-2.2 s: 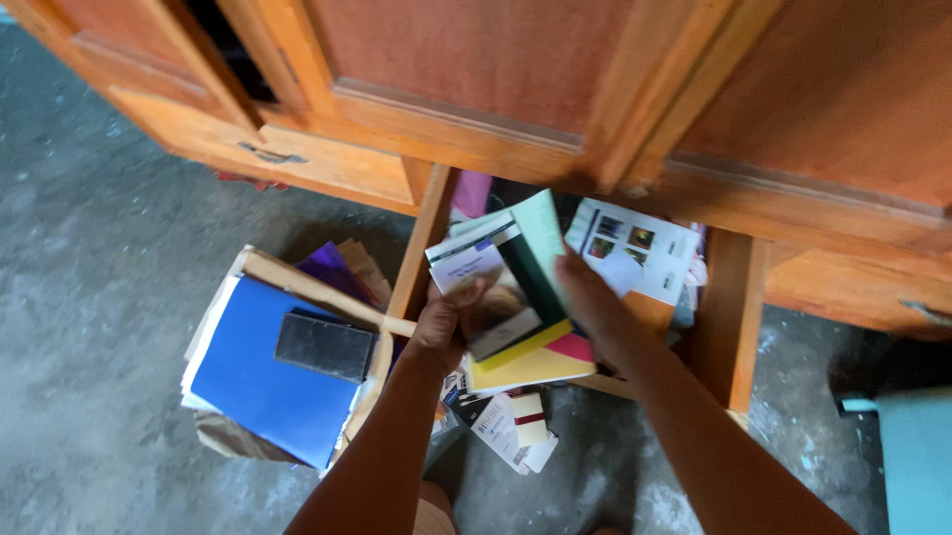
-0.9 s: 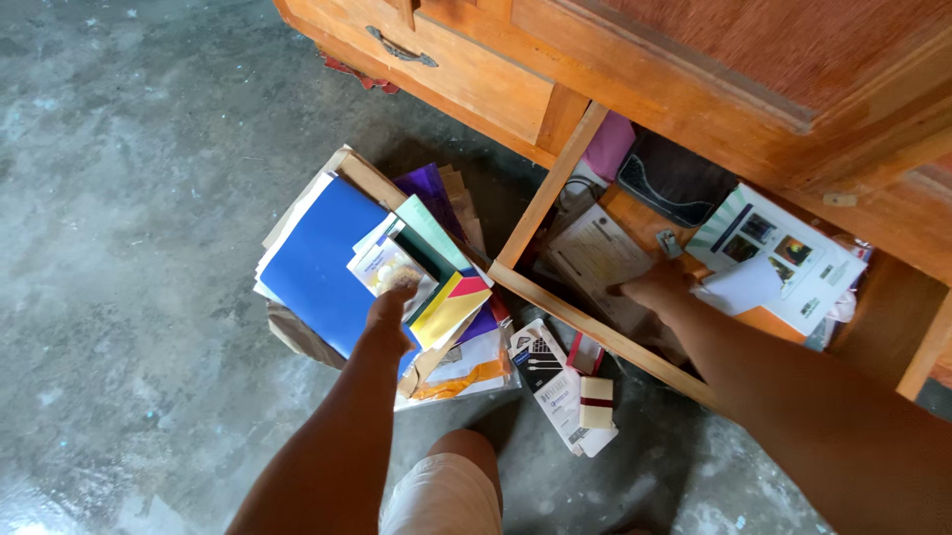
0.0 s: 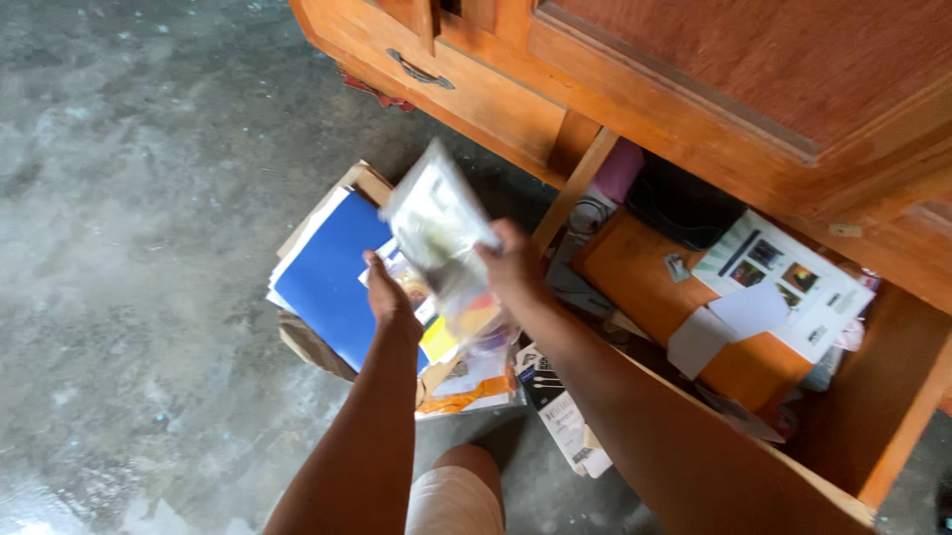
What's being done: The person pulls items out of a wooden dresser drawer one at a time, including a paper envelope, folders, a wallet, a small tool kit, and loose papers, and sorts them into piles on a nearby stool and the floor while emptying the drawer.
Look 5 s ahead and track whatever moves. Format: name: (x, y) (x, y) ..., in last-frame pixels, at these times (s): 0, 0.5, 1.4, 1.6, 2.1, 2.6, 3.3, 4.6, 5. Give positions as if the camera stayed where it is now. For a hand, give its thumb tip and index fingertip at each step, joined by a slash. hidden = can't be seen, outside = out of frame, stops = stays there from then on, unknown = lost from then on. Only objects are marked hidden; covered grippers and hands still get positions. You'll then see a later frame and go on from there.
stack of colorful booklets: (424, 309) (465, 300) (465, 300) (465, 300) hidden hidden hidden hidden hidden
clear plastic bag of documents: (446, 238) (428, 290) (538, 350) stops
large orange envelope: (684, 309) (693, 310) (804, 280) (789, 290) (750, 375) (821, 350) outside (894, 388) (885, 402)
left hand: (372, 255)/(385, 263) (425, 263)/(430, 281) (562, 260)/(558, 266) (549, 252)/(575, 271) (580, 316)/(594, 287) (588, 281)/(609, 261) (599, 221)/(617, 192) (621, 327)/(659, 248) (628, 289)/(663, 241)
right hand: (477, 246)/(484, 237) (677, 316)/(678, 313) (840, 281)/(816, 272) (829, 326)/(811, 317) (742, 448)/(727, 440) (849, 377)/(926, 322) (930, 246)/outside (750, 342)/(763, 322) (724, 390)/(722, 383)

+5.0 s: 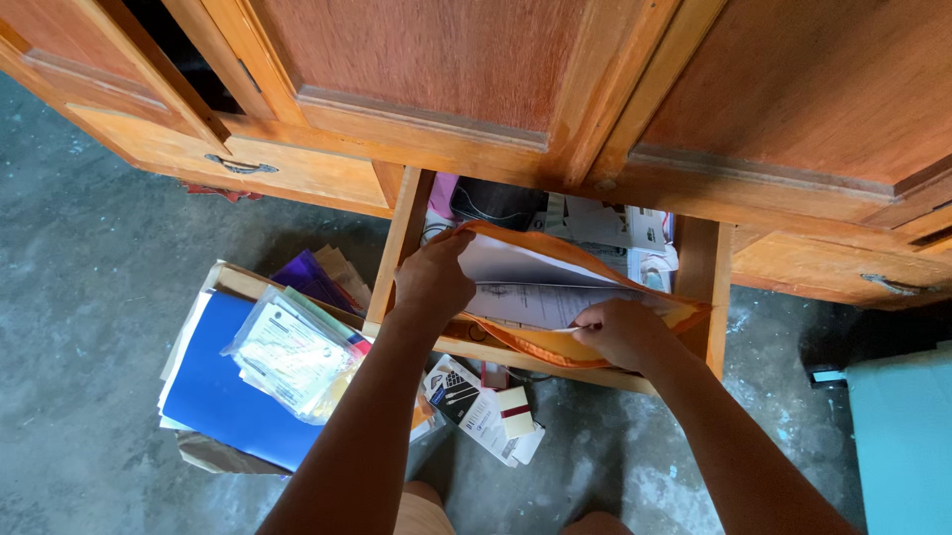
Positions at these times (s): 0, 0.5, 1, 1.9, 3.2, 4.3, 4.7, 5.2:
large orange envelope: (565, 294) (555, 268) (556, 315) (569, 278) (563, 293) (563, 283) (566, 285) (560, 324)
left hand: (458, 281)/(473, 233) (453, 299)/(472, 243) (457, 299)/(481, 251) (470, 301)/(475, 305) (469, 336)/(482, 248) (458, 300)/(486, 254) stops
right hand: (572, 333)/(574, 329) (569, 302)/(568, 236) (553, 338)/(546, 331) (631, 301)/(626, 263) (563, 288)/(565, 277) (571, 314)/(559, 241) (554, 308)/(529, 260) (555, 333)/(545, 340)

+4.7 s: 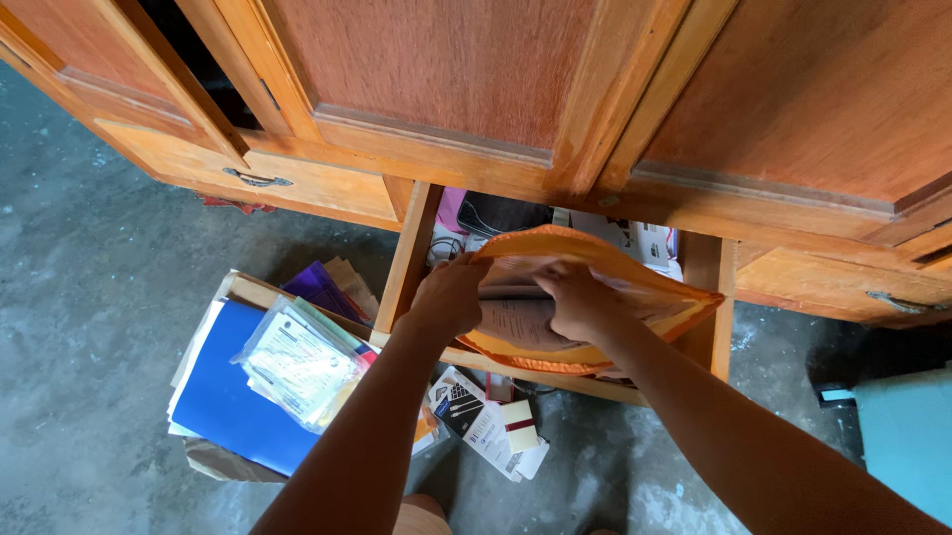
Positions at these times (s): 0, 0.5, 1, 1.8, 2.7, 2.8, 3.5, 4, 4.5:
large orange envelope: (573, 300) (566, 339) (570, 338) (573, 319) (571, 341) stops
printed paper sheet: hidden (525, 342) (528, 345) (528, 327) (549, 345) (550, 345) (543, 348) stops
right hand: (561, 323)/(536, 275) (561, 347)/(551, 354) (572, 356)/(558, 349) (567, 331)/(562, 315) (604, 397)/(582, 392) (601, 396)/(585, 393) (595, 402)/(578, 395) (593, 409)/(578, 400) (590, 421)/(576, 397)

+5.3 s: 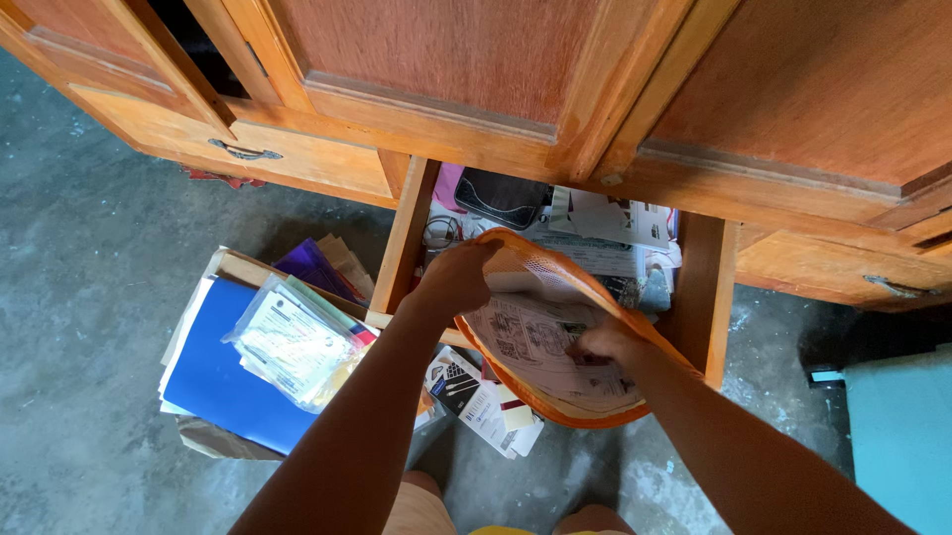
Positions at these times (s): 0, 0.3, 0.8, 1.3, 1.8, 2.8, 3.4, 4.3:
large orange envelope: (565, 330) (557, 331) (560, 331) (568, 318) (548, 248) (253, 292) (260, 334) (261, 337)
printed paper sheet: (528, 334) (528, 331) (536, 327) (541, 314) hidden hidden hidden hidden
left hand: (476, 296)/(499, 242) (471, 302)/(500, 247) (469, 302)/(500, 248) (490, 304)/(502, 251) (450, 271)/(457, 241) (68, 409)/(56, 402) (348, 379)/(356, 383) (481, 304)/(451, 258)
right hand: (567, 353)/(587, 344) (569, 337)/(572, 331) (578, 317)/(568, 312) (580, 305)/(580, 306) (637, 224)/(638, 214) (410, 217)/(410, 180) (462, 267)/(456, 259) (495, 281)/(491, 283)

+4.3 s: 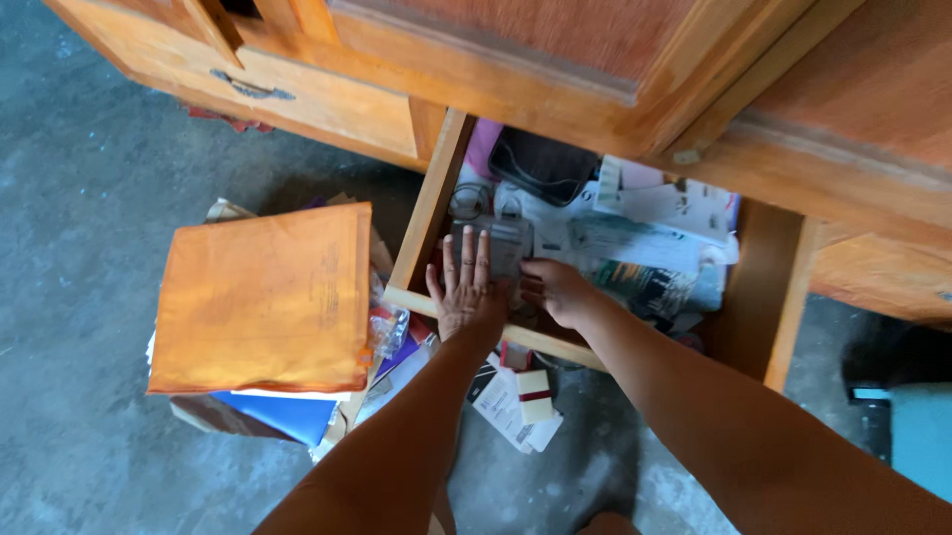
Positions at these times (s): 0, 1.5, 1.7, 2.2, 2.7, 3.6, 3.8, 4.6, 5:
clear plastic manicure kit case: (494, 253) (579, 233) (594, 215) (648, 261) (696, 226) (425, 297) (374, 314) (499, 197) (538, 185)
metal tweezers: hidden hidden (459, 274) (459, 274) (459, 274) hidden hidden (607, 160) (661, 166)
left hand: (508, 286)/(481, 231) (532, 255)/(534, 233) (561, 260)/(553, 231) (571, 251)/(585, 233) (602, 224)/(626, 199) (389, 305)/(393, 298) (338, 319)/(345, 311) (453, 214)/(469, 194) (485, 193)/(498, 165)
right hand: (522, 260)/(517, 261) (643, 224)/(620, 220) (675, 227)/(654, 215) (737, 224)/(702, 205) (815, 143)/(726, 159) (479, 249)/(474, 248) (453, 246)/(447, 239) (608, 156)/(600, 124) (655, 162)/(636, 144)

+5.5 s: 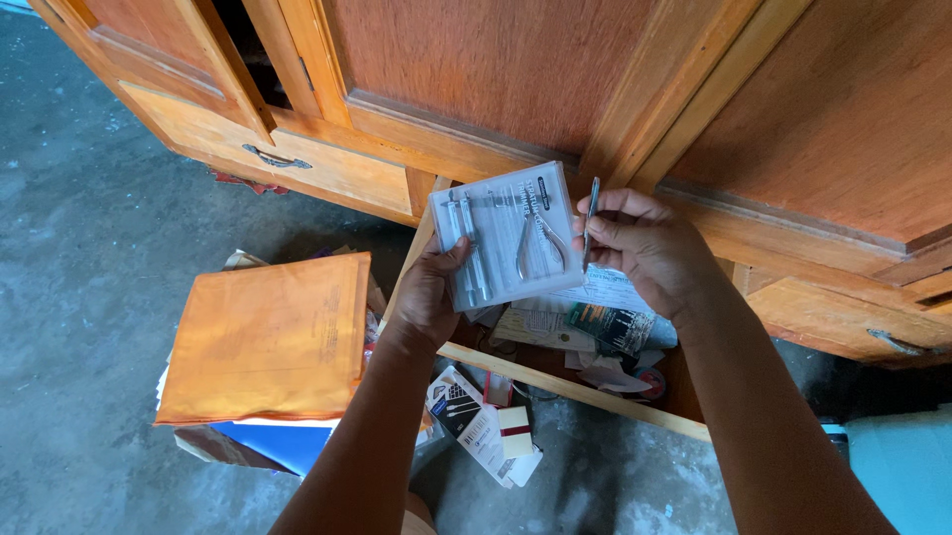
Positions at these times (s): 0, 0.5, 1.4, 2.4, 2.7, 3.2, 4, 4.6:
clear plastic manicure kit case: (507, 236) (526, 244) (540, 249) (548, 278) (560, 298) (567, 336) (557, 347) (553, 330)
metal tweezers: (591, 223) hidden hidden (562, 244) (547, 282) hidden hidden hidden
left hand: (464, 238)/(478, 217) (485, 247)/(470, 220) (501, 249)/(509, 265) (530, 273)/(524, 241) (540, 288)/(540, 233) (540, 333)/(541, 310) (528, 335)/(526, 319) (534, 328)/(529, 313)
right hand: (598, 218)/(585, 207) (594, 212)/(551, 210) (590, 219)/(569, 233) (541, 266)/(545, 272) (556, 277)/(552, 280) (552, 302)/(556, 313) (564, 268)/(545, 277) (546, 287)/(545, 286)

